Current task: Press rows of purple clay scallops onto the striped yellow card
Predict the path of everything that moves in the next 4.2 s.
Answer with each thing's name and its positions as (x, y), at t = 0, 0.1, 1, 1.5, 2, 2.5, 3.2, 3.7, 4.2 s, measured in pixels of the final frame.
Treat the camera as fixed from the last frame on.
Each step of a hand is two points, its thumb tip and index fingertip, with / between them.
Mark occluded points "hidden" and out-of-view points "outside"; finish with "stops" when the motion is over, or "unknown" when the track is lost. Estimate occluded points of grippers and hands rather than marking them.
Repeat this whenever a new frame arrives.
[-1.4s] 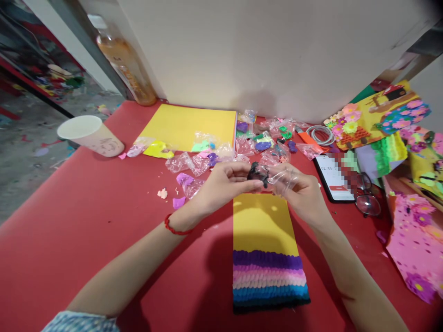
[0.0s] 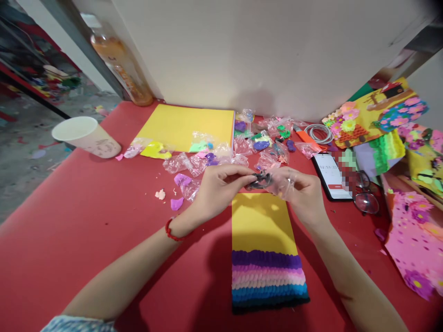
small clear plastic bag: (274, 183) (273, 182) (272, 185) (272, 184) (268, 179) (268, 180) (271, 178) (273, 174) (261, 173)
black clay lump: (260, 180) (259, 179) (262, 180) (259, 182) (258, 174) (257, 178) (259, 173) (263, 167) (264, 180)
left hand: (256, 178)/(258, 181) (255, 177)/(259, 180) (260, 189)/(262, 187) (254, 183)/(258, 187) (254, 179)/(247, 168) (255, 184)/(248, 171) (256, 181)/(250, 180) (247, 176)/(242, 174) (260, 183)/(264, 181)
right hand: (269, 178)/(264, 175) (268, 178)/(261, 173) (261, 191)/(258, 178) (268, 183)/(264, 176) (270, 178)/(256, 168) (263, 184)/(260, 170) (274, 177)/(266, 170) (278, 177)/(272, 166) (273, 184)/(256, 175)

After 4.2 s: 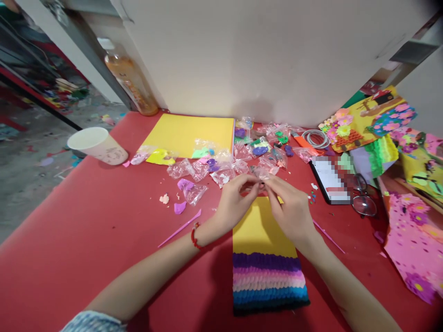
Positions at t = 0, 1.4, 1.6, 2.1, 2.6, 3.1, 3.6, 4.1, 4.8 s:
small clear plastic bag: (259, 177) (282, 179) (280, 181) (284, 184) (301, 193) (304, 195) (318, 205) (314, 204) (305, 208)
black clay lump: (262, 184) hidden (295, 186) (303, 210) (309, 221) stops
left hand: (258, 187)/(262, 185) (287, 183)/(283, 187) (287, 181)/(281, 189) (282, 185)/(278, 190) (296, 198)/(296, 201) (304, 204)/(292, 193) (308, 205)/(310, 202) (303, 200)/(306, 199) (322, 208)/(295, 195)
right hand: (270, 187)/(254, 179) (287, 186)/(280, 182) (294, 188)/(291, 185) (308, 210)/(296, 203) (305, 198)/(305, 184) (311, 195)/(309, 192) (325, 206)/(331, 199) (319, 201)/(319, 191) (320, 202)/(319, 196)

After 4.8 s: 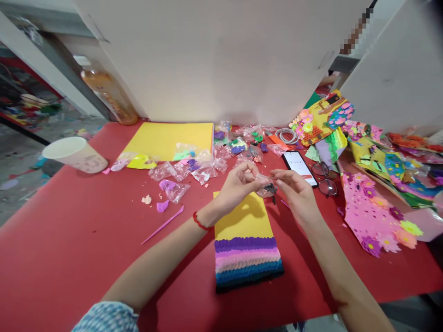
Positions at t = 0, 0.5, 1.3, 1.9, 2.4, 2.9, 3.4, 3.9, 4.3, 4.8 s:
small clear plastic bag: (265, 186) (267, 189) (253, 188) (250, 185) (247, 184) (240, 177) (241, 163) (242, 162) (237, 165) (237, 166)
black clay lump: (273, 200) hidden hidden (265, 192) (258, 185) (269, 175) (258, 164) (257, 162) (269, 150) (257, 170)
left hand: (273, 181)/(256, 177) (268, 182)/(260, 182) (255, 178)/(254, 188) (244, 206)/(241, 214) (243, 204)/(242, 213) (240, 200)/(234, 209) (239, 183)/(233, 190) (240, 162)/(233, 163) (244, 160)/(228, 164) (241, 165)/(229, 168)
right hand: (277, 180)/(278, 176) (265, 188)/(265, 189) (253, 182)/(252, 184) (271, 192)/(264, 192) (261, 183)/(251, 176) (270, 170)/(269, 164) (251, 164)/(245, 155) (252, 160)/(250, 158) (267, 143)/(264, 137) (249, 168)/(244, 167)

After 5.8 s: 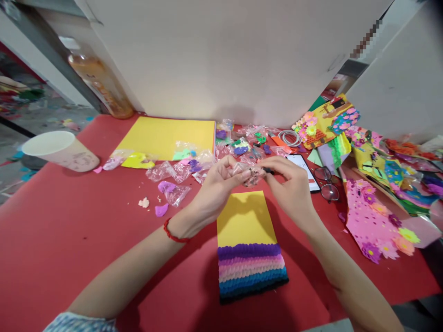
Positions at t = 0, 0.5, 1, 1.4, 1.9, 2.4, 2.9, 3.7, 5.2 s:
black clay lump: (268, 171) (262, 171) (283, 164) (271, 179) (281, 178) (276, 177) (277, 180) (290, 191) (259, 177)
left hand: (255, 173)/(237, 173) (258, 176)/(237, 174) (248, 166)/(233, 170) (253, 171)/(242, 174) (259, 194)/(244, 182) (250, 181)/(244, 180) (255, 178)/(245, 174) (256, 177)/(246, 178) (258, 179)/(236, 177)
right hand: (263, 171)/(255, 170) (264, 169)/(249, 160) (282, 172)/(273, 150) (258, 179)/(254, 178) (266, 174)/(265, 180) (261, 174)/(259, 179) (282, 189)/(285, 158) (284, 192)/(279, 169) (272, 177)/(275, 147)

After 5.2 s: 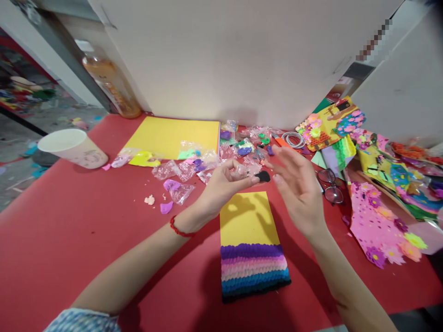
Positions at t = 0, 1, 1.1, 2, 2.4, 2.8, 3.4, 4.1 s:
left hand: (262, 178)/(241, 177) (258, 177)/(238, 175) (258, 178)/(238, 176) (257, 182)/(238, 178) stops
right hand: (276, 177)/(280, 148) (273, 182)/(283, 174) (273, 182)/(284, 173) (271, 185)/(286, 172) (268, 187)/(284, 172) (266, 182)/(282, 169) (279, 178)/(274, 183) (275, 180)/(278, 174)

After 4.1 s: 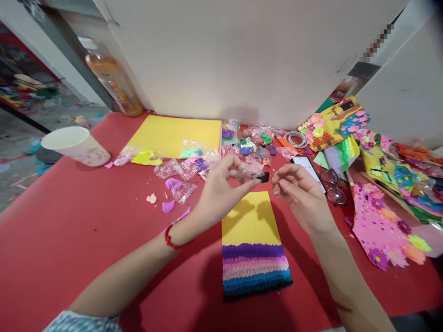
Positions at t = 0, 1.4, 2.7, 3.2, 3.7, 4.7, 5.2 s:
small clear plastic bag: (248, 172) (253, 173) (250, 175) (258, 175) (257, 173) (262, 176) hidden
black clay lump: (264, 177) (264, 171) (265, 181) (278, 182) (288, 184) (295, 184) (262, 179)
left hand: (257, 179)/(242, 177) (250, 176)/(246, 190) (258, 184)/(246, 182) (263, 183)/(255, 178) (253, 172)/(244, 179) (262, 172)/(249, 178) (263, 177)/(248, 184)
right hand: (278, 180)/(281, 174) (274, 185)/(295, 174) (275, 181)/(287, 176) (275, 187)/(277, 179) (282, 191)/(280, 178) (281, 187)/(286, 159) (272, 186)/(259, 157)

